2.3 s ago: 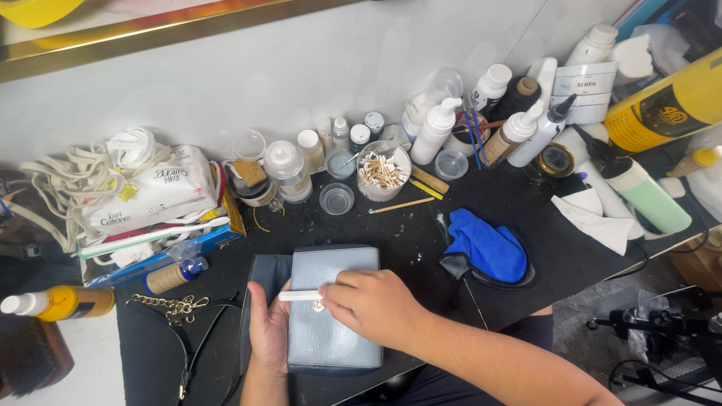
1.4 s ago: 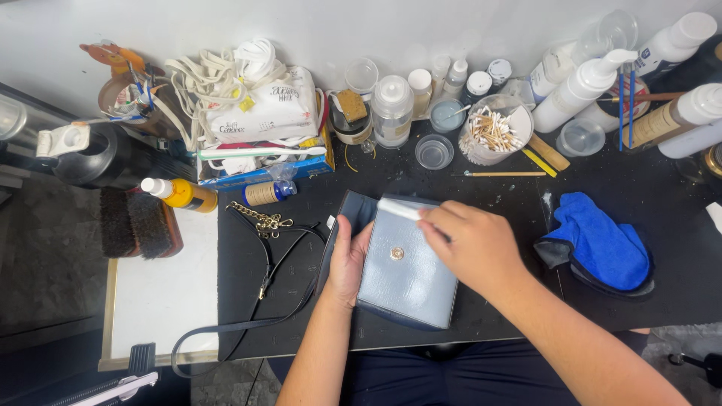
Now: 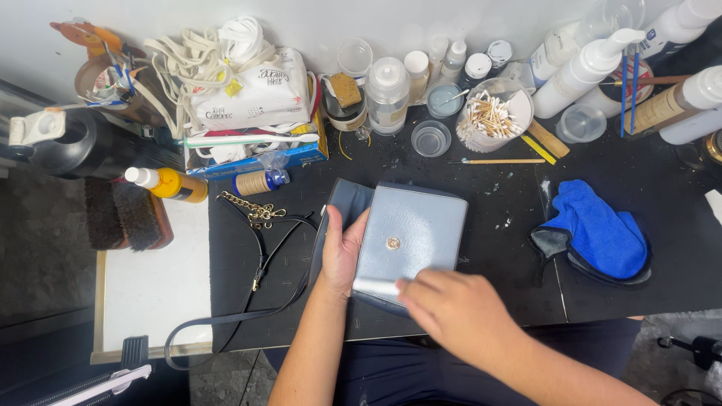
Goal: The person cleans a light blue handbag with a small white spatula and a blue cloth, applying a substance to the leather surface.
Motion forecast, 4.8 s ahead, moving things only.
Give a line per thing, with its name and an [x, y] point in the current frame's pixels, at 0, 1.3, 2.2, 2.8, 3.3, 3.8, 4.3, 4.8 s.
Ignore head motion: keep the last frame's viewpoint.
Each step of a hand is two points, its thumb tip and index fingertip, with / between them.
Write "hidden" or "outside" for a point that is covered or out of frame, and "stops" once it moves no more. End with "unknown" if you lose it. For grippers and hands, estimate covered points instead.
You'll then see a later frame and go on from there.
light blue handbag: [404, 246] [403, 251] [390, 256] [395, 258] [401, 247] [393, 254] stops
small white spatula-like brush: [386, 288] [493, 223] stops
blue cloth: [594, 233] [584, 228] [402, 215] [430, 208] [415, 289] [434, 217] [438, 226] [429, 231]
left hand: [327, 208]/[391, 202] [334, 207]/[390, 203] [319, 213]/[373, 202] [319, 215]/[390, 208] [319, 216]/[385, 205] [342, 213]/[386, 206] stops
right hand: [404, 303]/[402, 288] [580, 241]/[618, 214] [380, 254]/[366, 229] [426, 247]/[409, 226] [425, 341]/[417, 337] [421, 267]/[413, 244] [430, 268]/[416, 254] [411, 282]/[400, 265]

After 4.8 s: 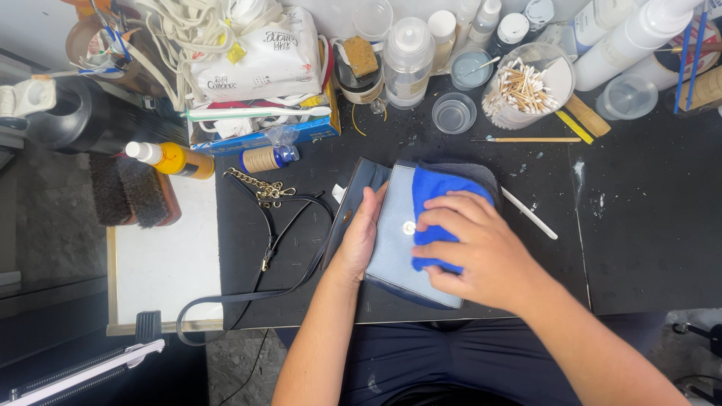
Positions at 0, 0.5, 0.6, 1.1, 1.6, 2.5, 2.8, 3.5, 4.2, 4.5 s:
light blue handbag: [411, 235] [409, 235] [409, 235] [410, 234] [414, 235] [425, 240] stops
blue cloth: [453, 214] [443, 206] [444, 214] [442, 203] [494, 235] [617, 211] stops
left hand: [363, 188]/[404, 181] [363, 191]/[399, 185] [362, 191]/[402, 184] [360, 190]/[404, 184] [387, 210]/[407, 189] [426, 248]/[387, 190] [424, 237]/[382, 187] [413, 254]/[377, 195] [414, 244]/[382, 196] [410, 237]/[387, 198]
right hand: [431, 268]/[420, 250] [411, 258]/[406, 239] [416, 268]/[408, 251] [408, 246]/[408, 231] [473, 270]/[479, 261] [574, 224]/[583, 223] [553, 253]/[573, 239] [455, 258]/[462, 204] [461, 234]/[466, 204] [459, 273]/[453, 237]

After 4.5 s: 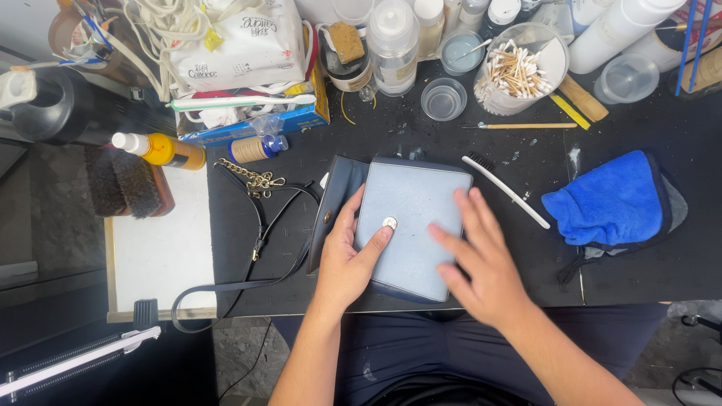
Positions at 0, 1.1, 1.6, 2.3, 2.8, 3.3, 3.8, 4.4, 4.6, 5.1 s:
light blue handbag: [406, 230] [399, 230] [395, 228] [400, 227] [400, 229] [401, 233] [405, 235] [405, 241] stops
left hand: [390, 229]/[369, 189] [382, 214]/[392, 191] [366, 237]/[380, 184] [376, 233]/[392, 192] [377, 233]/[391, 193] [375, 244]/[393, 196] [399, 250]/[380, 195] [406, 258]/[382, 220] [407, 263]/[384, 225] [408, 268]/[383, 229]
right hand: [440, 265]/[433, 228] [420, 291]/[406, 236] [400, 203]/[404, 154] [422, 229]/[434, 170] [413, 222]/[432, 161] [423, 214]/[448, 151] [451, 246]/[463, 170] [458, 268]/[469, 192] [458, 271]/[470, 197] [459, 274]/[467, 199]

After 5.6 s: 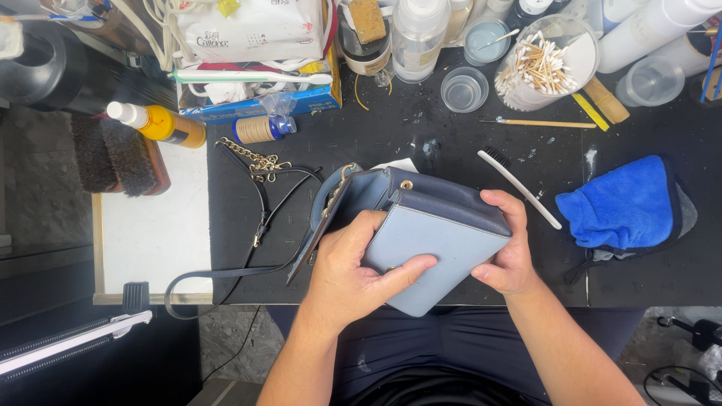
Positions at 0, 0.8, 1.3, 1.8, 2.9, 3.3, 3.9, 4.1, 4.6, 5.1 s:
light blue handbag: [420, 239] [421, 240] [411, 235] [407, 229] [413, 225] [413, 224] [410, 226] [405, 231] [418, 225] [421, 231]
right hand: [473, 270]/[486, 195] [476, 265]/[483, 190] [467, 250]/[472, 180] [453, 236]/[464, 173] [455, 221]/[467, 166] [459, 215]/[466, 166] [464, 240]/[467, 163] [467, 277]/[467, 173] [489, 238]/[487, 182] [491, 218]/[472, 168]

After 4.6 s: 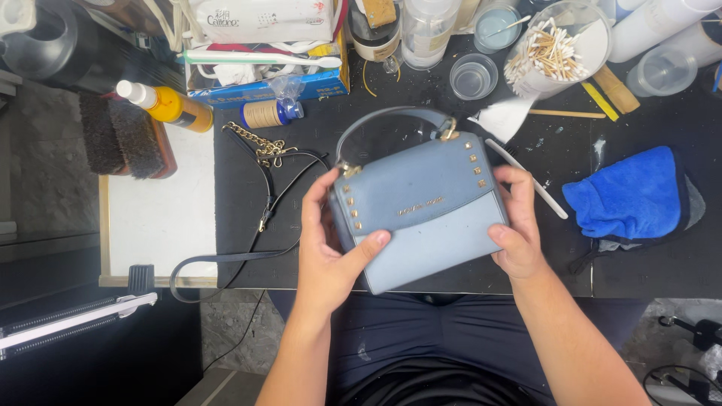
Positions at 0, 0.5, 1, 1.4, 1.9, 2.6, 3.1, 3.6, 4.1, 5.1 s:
light blue handbag: [422, 212] [425, 218] [401, 205] [413, 207] [448, 224] [471, 254] [460, 249] [413, 226] [443, 212] [438, 186]
left hand: [388, 238]/[340, 175] [399, 239]/[338, 168] [354, 196]/[334, 164] [382, 213]/[339, 173] [423, 258]/[378, 215] [456, 260]/[457, 197] [439, 269]/[440, 178] [367, 233]/[338, 172] [386, 218]/[361, 172] [401, 201]/[366, 135]
right hand: [493, 226]/[491, 172] [495, 207]/[476, 158] [481, 206]/[466, 158] [501, 189]/[481, 161] [506, 219]/[484, 155] [511, 202]/[486, 152] [501, 199]/[483, 154] [478, 212]/[480, 165] [497, 214]/[480, 156] [453, 177]/[438, 125]

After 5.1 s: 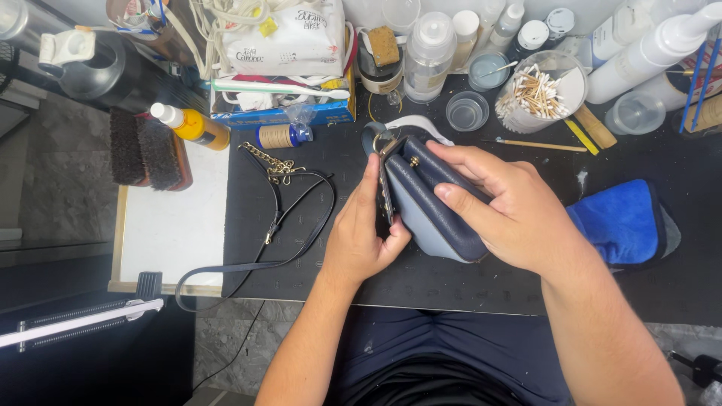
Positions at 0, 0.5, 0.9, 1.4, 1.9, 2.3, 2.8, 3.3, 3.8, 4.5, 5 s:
light blue handbag: [431, 201] [427, 206] [427, 231] [445, 196] [431, 196] [393, 241] [424, 198] [424, 200] [421, 204] [427, 208] [411, 220]
left hand: [399, 216]/[370, 155] [347, 180]/[312, 167] [356, 207]/[357, 190] [410, 227]/[397, 216] [409, 219]/[398, 213] [328, 257]/[361, 212] [371, 241]/[362, 200] [330, 224]/[327, 185] [327, 225]/[336, 223] [372, 217]/[352, 191] [376, 223]/[363, 183]
right hand: [444, 192]/[431, 149] [447, 201]/[425, 164] [447, 236]/[432, 200] [491, 191]/[469, 167] [488, 198]/[452, 165] [408, 289]/[387, 258] [469, 232]/[477, 193] [461, 254]/[481, 193] [466, 233]/[483, 187] [464, 253]/[493, 192] [495, 245]/[497, 218]

